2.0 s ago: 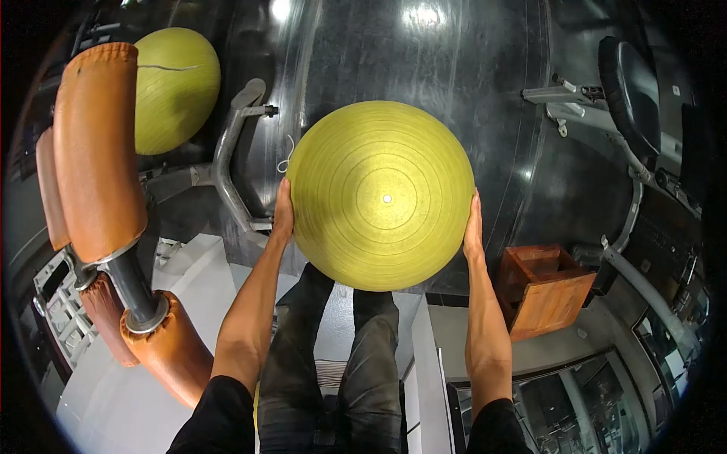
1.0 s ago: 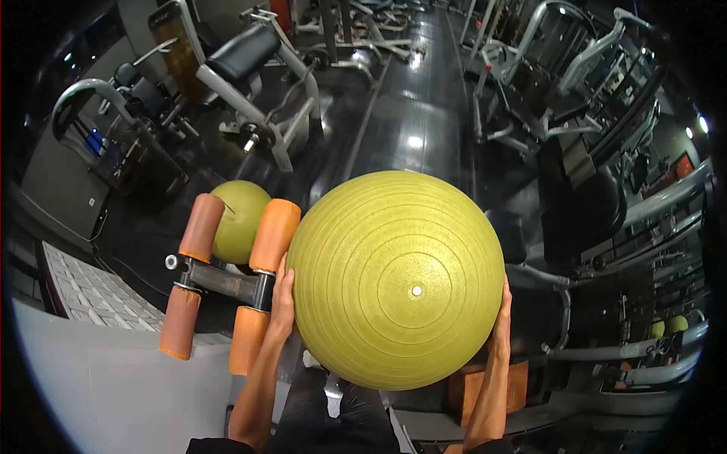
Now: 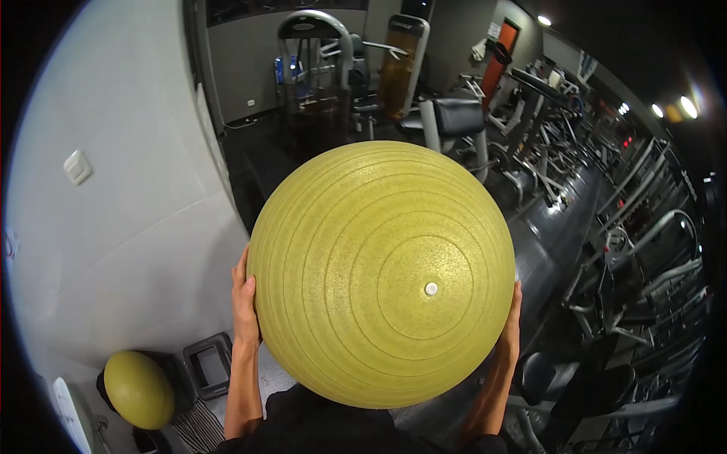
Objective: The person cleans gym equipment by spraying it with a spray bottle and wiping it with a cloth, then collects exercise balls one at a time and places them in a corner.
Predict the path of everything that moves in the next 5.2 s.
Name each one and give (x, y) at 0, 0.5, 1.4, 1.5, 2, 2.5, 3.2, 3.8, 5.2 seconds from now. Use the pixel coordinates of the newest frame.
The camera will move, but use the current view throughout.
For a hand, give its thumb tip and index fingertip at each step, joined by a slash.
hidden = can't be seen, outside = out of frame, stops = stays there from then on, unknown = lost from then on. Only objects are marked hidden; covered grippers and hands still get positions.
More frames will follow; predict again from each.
yellow-green exercise ball: (382, 275) (307, 296) (197, 342) (192, 347) (176, 370) (159, 372) (181, 371) (197, 370) (186, 368)
left hand: (247, 275)/(252, 248) (175, 318)/(175, 289) (104, 337)/(114, 319) (100, 339)/(111, 322) (98, 366)/(106, 351) (102, 358)/(113, 353) (142, 358)/(144, 358) unknown
right hand: (522, 283)/(496, 273) (448, 282)/(423, 269) (260, 352)/(265, 328) (254, 360)/(260, 338) (216, 385)/(229, 365) (177, 378)/(190, 368) (195, 363)/(210, 361) (200, 372)/(219, 371) (184, 387)/(195, 379)

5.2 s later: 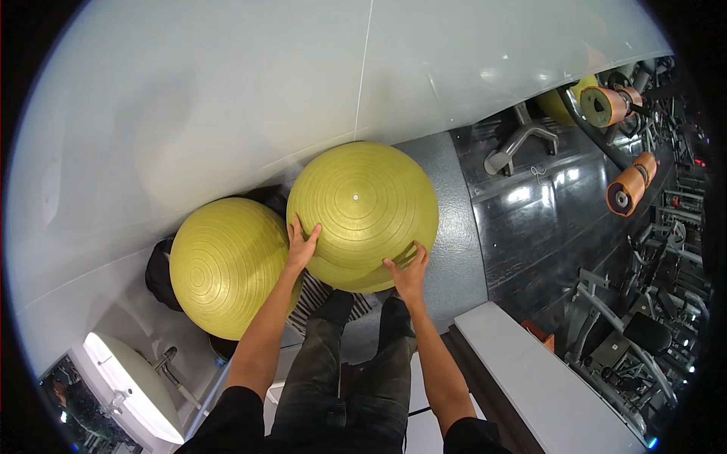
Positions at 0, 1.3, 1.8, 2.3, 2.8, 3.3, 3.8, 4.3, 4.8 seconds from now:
yellow-green exercise ball: (362, 217) (387, 214) stops
yellow-green exercise ball: (562, 102) (562, 102) (562, 102) (562, 102) (562, 102) (562, 102) (562, 102) (560, 86) (563, 97)
left hand: (321, 224)/(293, 213) (639, 319)/(639, 308) (667, 265)/(666, 261) (680, 218)/(677, 218) (677, 185)/(674, 184) (667, 149)/(664, 145) (636, 117)/(628, 109) (610, 119)/(599, 113) (605, 119)/(598, 109)
right hand: (388, 261)/(419, 242) (621, 365)/(622, 357) (656, 313)/(656, 305) (675, 259)/(672, 254) (679, 219)/(676, 215) (680, 166)/(675, 161) (645, 112)/(639, 108) (598, 98)/(592, 86) (604, 121)/(599, 109)

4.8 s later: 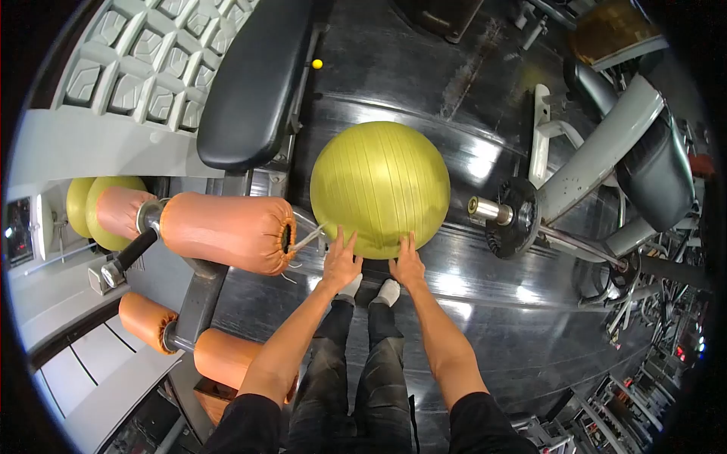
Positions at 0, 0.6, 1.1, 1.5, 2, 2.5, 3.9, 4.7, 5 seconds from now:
yellow-green exercise ball: (381, 191) (401, 239) (409, 260) (414, 292) (400, 319) (393, 324) (400, 314) (427, 344) (448, 385)
left hand: (359, 257)/(354, 232) (385, 293)/(391, 272) (381, 300)/(386, 275) (381, 298)/(383, 290) (401, 300)/(389, 293) (394, 294)/(385, 285) (399, 281)/(390, 265) (422, 330)/(417, 307) (436, 395)/(441, 362)
right hand: (392, 260)/(403, 236) (414, 281)/(435, 264) (427, 300)/(452, 292) (424, 334)/(450, 329) (443, 365)/(434, 364) (438, 361)/(428, 356) (449, 355)/(442, 348) (479, 394)/(481, 385) (502, 445)/(504, 429)

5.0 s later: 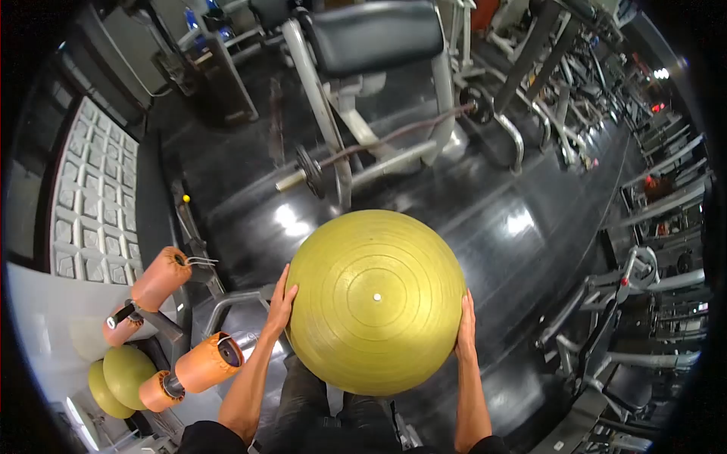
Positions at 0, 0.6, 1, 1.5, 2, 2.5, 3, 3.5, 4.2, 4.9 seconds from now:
yellow-green exercise ball: (376, 302) (284, 340) (90, 429) hidden hidden hidden hidden hidden hidden hidden
left hand: (295, 285)/(287, 265) (145, 345)/(123, 283) unknown
right hand: (466, 298)/(467, 289) (530, 297)/(491, 257) outside/(166, 390) unknown

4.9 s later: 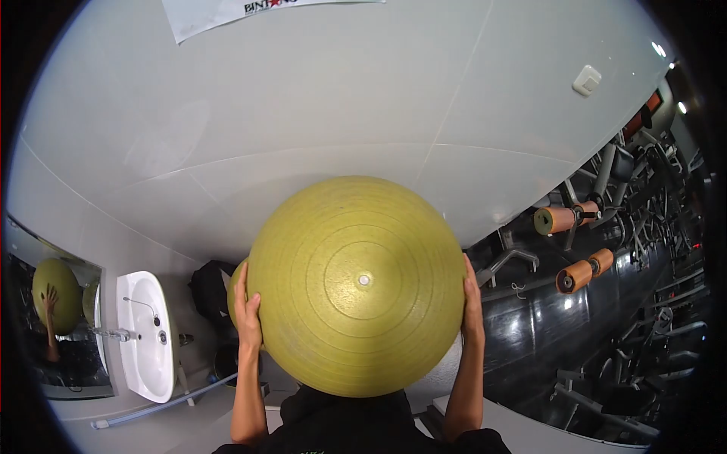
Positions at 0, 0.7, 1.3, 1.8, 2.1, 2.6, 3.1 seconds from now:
yellow-green exercise ball: (356, 286) (323, 285) (324, 283) (328, 283) (326, 290) (322, 275) (317, 278)
left hand: (257, 294)/(248, 264) (262, 280)/(250, 264) (267, 283)/(254, 260) (264, 275)/(256, 259) (258, 283)/(268, 285) (280, 276)/(263, 258) (273, 267)/(262, 253)
right hand: (467, 277)/(463, 256) (386, 277)/(402, 264) (402, 299)/(413, 295) (406, 320)/(408, 315) (376, 294)/(408, 289) (378, 266)/(410, 265) (369, 256)/(403, 260)

